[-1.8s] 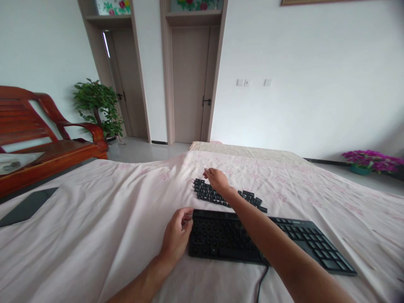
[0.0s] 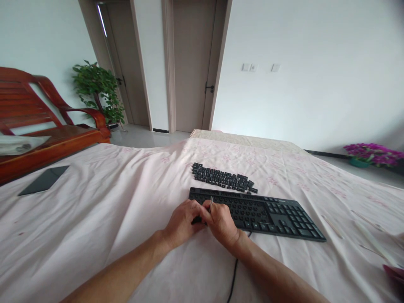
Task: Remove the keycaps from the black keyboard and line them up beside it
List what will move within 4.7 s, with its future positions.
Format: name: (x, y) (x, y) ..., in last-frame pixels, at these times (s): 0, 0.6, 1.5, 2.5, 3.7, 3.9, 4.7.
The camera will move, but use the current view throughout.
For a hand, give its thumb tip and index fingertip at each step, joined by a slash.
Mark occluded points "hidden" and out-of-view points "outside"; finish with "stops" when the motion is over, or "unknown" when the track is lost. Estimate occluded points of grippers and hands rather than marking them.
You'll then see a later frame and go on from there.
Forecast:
wire keycap puller: (211, 203) (228, 207) (224, 228) hidden (222, 169) (234, 191) (248, 202)
small black keycap: hidden hidden (203, 208) (208, 165) (205, 166) stops
left hand: (204, 222)/(204, 221) (208, 218)/(206, 220) (205, 213)/(204, 204) (192, 198)/(193, 186) (192, 200)/(197, 191) (199, 207)/(206, 201) (215, 213)/(224, 210)
right hand: (197, 208)/(201, 218) (208, 208)/(209, 222) (206, 215)/(201, 214) (212, 164)/(211, 165) (217, 159)/(214, 168) (233, 178)/(227, 187) (229, 205)/(231, 218)

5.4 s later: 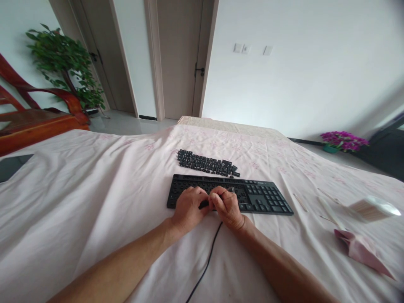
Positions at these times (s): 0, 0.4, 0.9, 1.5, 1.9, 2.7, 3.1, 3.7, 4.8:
wire keycap puller: (231, 191) (235, 190) (238, 188) (219, 207) (223, 182) hidden hidden hidden hidden
long black spacebar keycap: (205, 204) (206, 204) (208, 203) (204, 194) (210, 178) (202, 152) (201, 154) stops
left hand: (211, 206)/(210, 206) (211, 205)/(212, 204) (215, 204)/(213, 203) (204, 199)/(209, 190) (195, 192)/(202, 181) (182, 179)/(182, 167) (182, 180)/(184, 168) (182, 179)/(184, 169) (185, 180)/(189, 175)
right hand: (211, 192)/(212, 201) (217, 188)/(215, 201) (224, 183)/(218, 197) (213, 192)/(203, 186) (224, 179)/(215, 174) (209, 151)/(209, 153) (209, 154)/(209, 154) (217, 151)/(217, 155) (255, 176)/(257, 183)

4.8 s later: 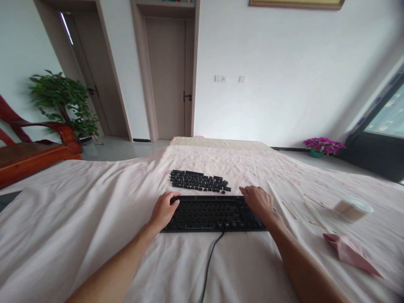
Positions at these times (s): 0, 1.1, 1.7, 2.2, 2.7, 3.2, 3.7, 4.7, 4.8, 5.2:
wire keycap puller: hidden (231, 207) (230, 208) (230, 211) (228, 212) (215, 210) (232, 205) (240, 207) (243, 208) (247, 208)
left hand: (177, 201)/(181, 195) (212, 247)/(216, 224) (210, 250)/(216, 226) (206, 240)/(214, 229) (206, 240)/(214, 230) (207, 241)/(216, 231) (206, 240)/(214, 230) (225, 225)/(220, 225) (225, 224)/(220, 226) (224, 224)/(223, 223)
right hand: (242, 189)/(245, 196) (232, 200)/(227, 202) (230, 204)/(226, 206) (232, 205)/(227, 205) (224, 209)/(225, 220) (207, 217)/(213, 225) (215, 212)/(218, 220) (225, 209)/(223, 215) (226, 208)/(224, 216) (232, 203)/(228, 212)

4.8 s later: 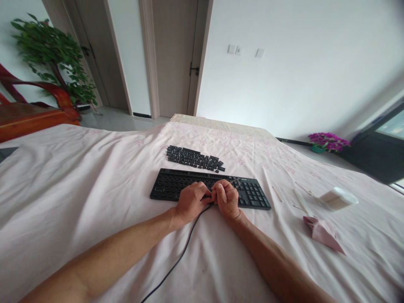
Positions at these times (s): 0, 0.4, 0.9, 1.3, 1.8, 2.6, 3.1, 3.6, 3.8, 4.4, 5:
wire keycap puller: (234, 184) (238, 184) (216, 210) (208, 187) (215, 151) (220, 156) (224, 161) (226, 183) (224, 185) (233, 186) (240, 187)
small black keycap: hidden (212, 197) (204, 186) (203, 183) (206, 152) (204, 152) stops
left hand: (214, 197)/(210, 198) (213, 196)/(213, 196) (207, 191)/(207, 182) (203, 187)/(202, 174) (196, 187)/(202, 179) (196, 187)/(203, 185) (198, 188)/(203, 186) (206, 195)/(210, 193) (209, 200)/(214, 197) (214, 202)/(215, 198) (219, 198)/(216, 199)
right hand: (217, 183)/(214, 189) (224, 179)/(219, 186) (208, 194)/(200, 190) (207, 184)/(204, 185) (211, 152)/(211, 154) (206, 151)/(207, 153) (222, 150)/(213, 162) (225, 178)/(218, 188) (222, 180)/(217, 190) (214, 187)/(214, 197) (223, 183)/(220, 197)

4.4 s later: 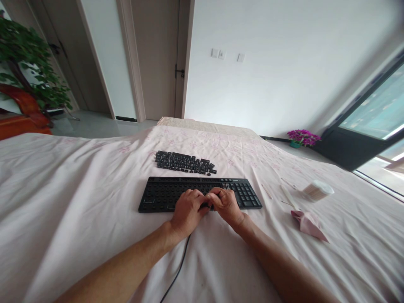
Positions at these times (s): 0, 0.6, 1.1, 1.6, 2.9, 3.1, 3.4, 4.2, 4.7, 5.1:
wire keycap puller: (225, 190) (232, 191) (237, 191) (214, 211) hidden hidden hidden (237, 172) (225, 189) (229, 188)
small black keycap: hidden hidden (212, 200) (201, 192) (200, 155) (200, 156) stops
left hand: (208, 208)/(209, 203) (213, 204)/(210, 204) (210, 202)/(213, 199) (203, 198)/(204, 185) (204, 203)/(208, 197) (203, 201)/(209, 198) (203, 201)/(209, 198) (204, 204)/(209, 198) (211, 209)/(215, 200) (212, 208)/(214, 202)
right hand: (207, 193)/(208, 202) (216, 188)/(213, 203) (224, 186)/(215, 202) (206, 198)/(201, 194) (203, 153)/(203, 154) (201, 154)/(202, 156) (201, 156)/(201, 156) (226, 169)/(217, 177) (222, 185)/(217, 194) (215, 190)/(214, 201)

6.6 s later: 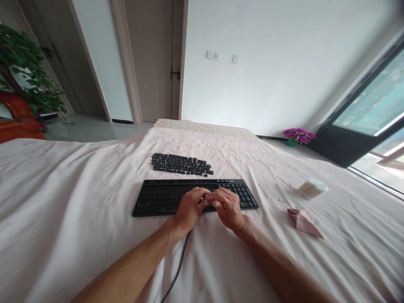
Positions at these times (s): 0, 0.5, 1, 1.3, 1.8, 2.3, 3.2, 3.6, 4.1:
wire keycap puller: (223, 211) (225, 185) (221, 193) (222, 191) (220, 194) (211, 192) hidden hidden hidden
small black keycap: (205, 199) hidden hidden hidden (200, 195) (202, 194) (204, 160) (201, 156) (200, 158)
left hand: (208, 200)/(211, 198) (201, 203)/(213, 203) (201, 204)/(212, 202) (201, 203)/(212, 202) (199, 198)/(207, 189) (201, 198)/(201, 183) (202, 203)/(208, 196) (203, 203)/(209, 198) (202, 203)/(209, 200)
right hand: (212, 201)/(206, 202) (225, 185)/(219, 185) (221, 198)/(221, 198) (220, 193)/(221, 194) (219, 194)/(219, 196) (207, 197)/(206, 200) (208, 160)/(208, 160) (205, 156)/(204, 156) (203, 158)/(203, 157)

